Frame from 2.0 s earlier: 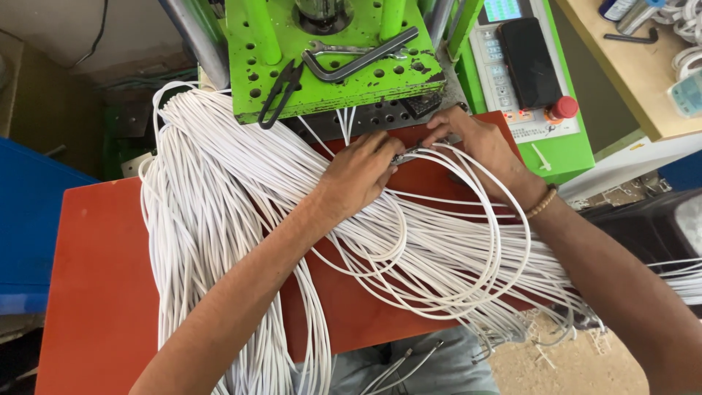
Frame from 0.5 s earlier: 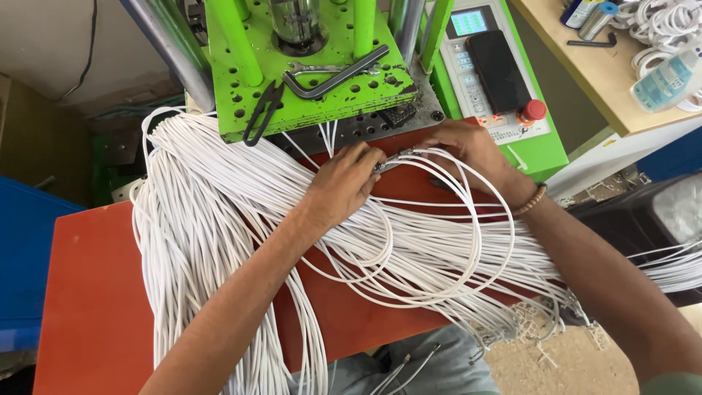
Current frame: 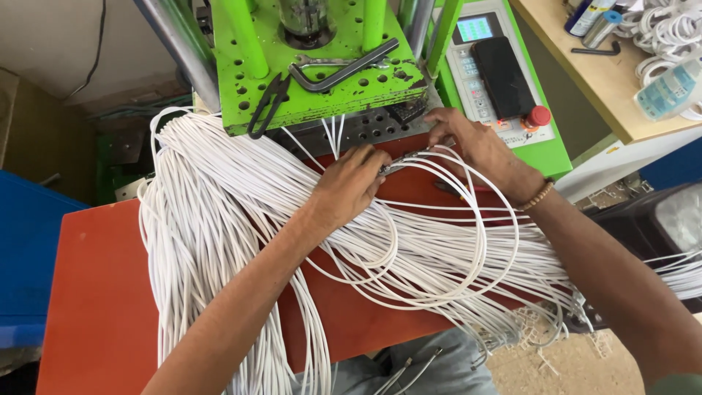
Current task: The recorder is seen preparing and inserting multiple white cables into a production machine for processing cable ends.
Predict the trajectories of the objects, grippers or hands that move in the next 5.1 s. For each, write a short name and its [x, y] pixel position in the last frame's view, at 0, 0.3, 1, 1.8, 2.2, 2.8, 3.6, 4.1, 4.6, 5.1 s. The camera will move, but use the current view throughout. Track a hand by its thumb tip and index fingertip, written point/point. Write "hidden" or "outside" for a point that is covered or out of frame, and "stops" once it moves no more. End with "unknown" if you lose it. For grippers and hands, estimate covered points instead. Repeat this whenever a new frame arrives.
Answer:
metal connector holder bar: [408, 160] [398, 163] [403, 188] [403, 188] [403, 188] [403, 188] [399, 200] [389, 188] hidden hidden
small bunch of white cables: [484, 230] [479, 233] [468, 257] [468, 257] [468, 257] [468, 257] [470, 271] [463, 268] [400, 227] [393, 222]
small bunch of white cables: [392, 238] [392, 238] [399, 250] [387, 261] [335, 353] [312, 342] [310, 328] stops
left hand: [382, 180]/[383, 163] [379, 183]/[382, 166] [358, 170]/[338, 141] [327, 158]/[336, 181] [299, 339]/[315, 355] [351, 371]/[365, 331] [456, 223]/[439, 244] [435, 216]/[447, 225] [352, 149]/[368, 155] [334, 142]/[351, 146]
right hand: [432, 153]/[429, 120] [433, 149]/[419, 130] [365, 116]/[362, 102] [351, 95]/[345, 68] [373, 129]/[377, 121] [420, 149]/[420, 142] [432, 187]/[424, 175] [434, 178]/[411, 166] [371, 111]/[366, 101] [350, 113]/[350, 101]

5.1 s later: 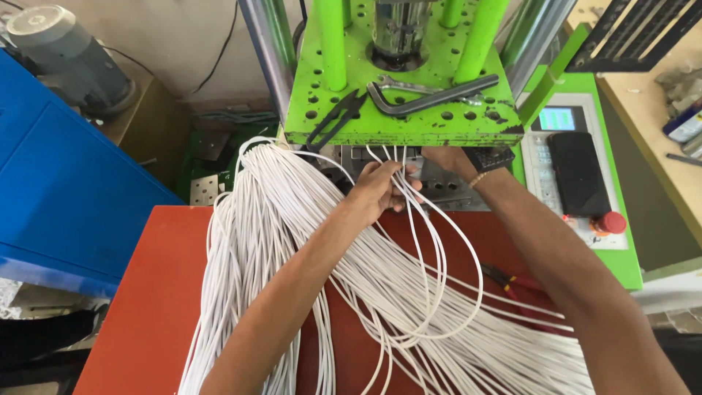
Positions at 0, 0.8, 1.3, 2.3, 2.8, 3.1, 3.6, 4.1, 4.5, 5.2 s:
small bunch of white cables: [439, 252] [445, 258] [447, 261] [448, 258] [450, 261] [448, 261] [450, 263] [444, 263] [444, 267] [450, 264]
left hand: [397, 159]/[412, 168] [389, 160]/[406, 173] [390, 158]/[407, 170] [377, 144]/[395, 160] [375, 142]/[396, 159] [375, 142]/[396, 161] [374, 142]/[399, 161] [369, 142]/[395, 161] [369, 145]/[395, 163] [376, 143]/[401, 164]
right hand: [420, 136]/[423, 125] [431, 162]/[402, 140] [413, 153]/[391, 139] [417, 138]/[421, 139] [423, 137]/[427, 131] [418, 129]/[418, 125] [409, 130]/[406, 125] [433, 130]/[431, 119] [420, 129]/[423, 121] [423, 103]/[413, 97]

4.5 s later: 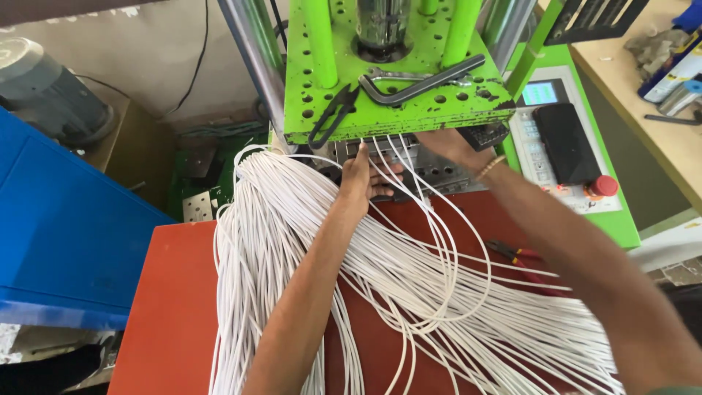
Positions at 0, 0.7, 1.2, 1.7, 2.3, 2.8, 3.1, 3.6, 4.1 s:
left hand: [360, 144]/[388, 158] [367, 141]/[394, 158] [367, 140]/[392, 155] [373, 170]/[348, 160] outside unknown
right hand: [408, 122]/[410, 114] [409, 96]/[398, 91] [428, 137]/[431, 143] [665, 383]/[662, 379] [497, 391]/[491, 379] outside outside/[524, 394] [503, 393]/[504, 375] outside

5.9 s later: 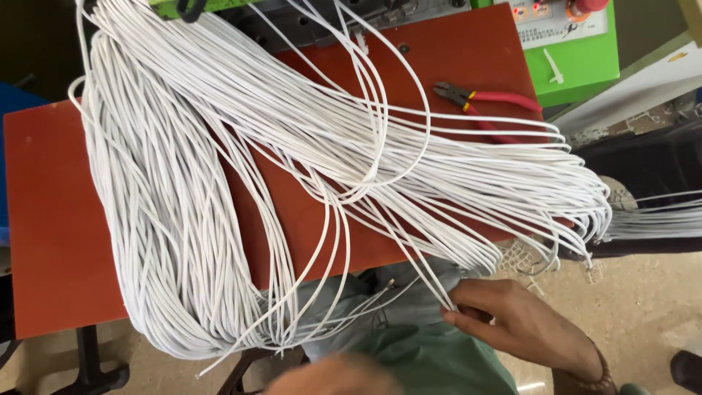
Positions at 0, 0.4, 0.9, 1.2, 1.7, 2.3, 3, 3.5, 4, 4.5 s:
small bunch of white cables: [424, 272] [425, 259] [419, 262] [418, 268] [515, 284] [398, 335] [383, 324] [470, 347] [518, 184] [479, 119]
right hand: [448, 318]/[453, 307] [470, 317]/[468, 306] [473, 322]/[462, 297] [480, 325]/[477, 304] [597, 333]/[579, 327] [567, 307]/[539, 273] [515, 226]/[455, 201] [479, 282]/[431, 206] [462, 76]/[456, 54] [431, 47]/[432, 48]

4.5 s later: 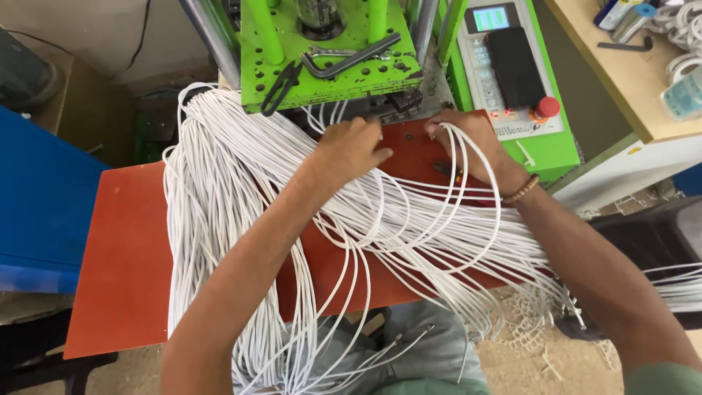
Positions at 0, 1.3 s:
small bunch of white cables: [469, 187] [485, 187]
left hand: [390, 154]/[370, 143] [383, 154]/[385, 141]

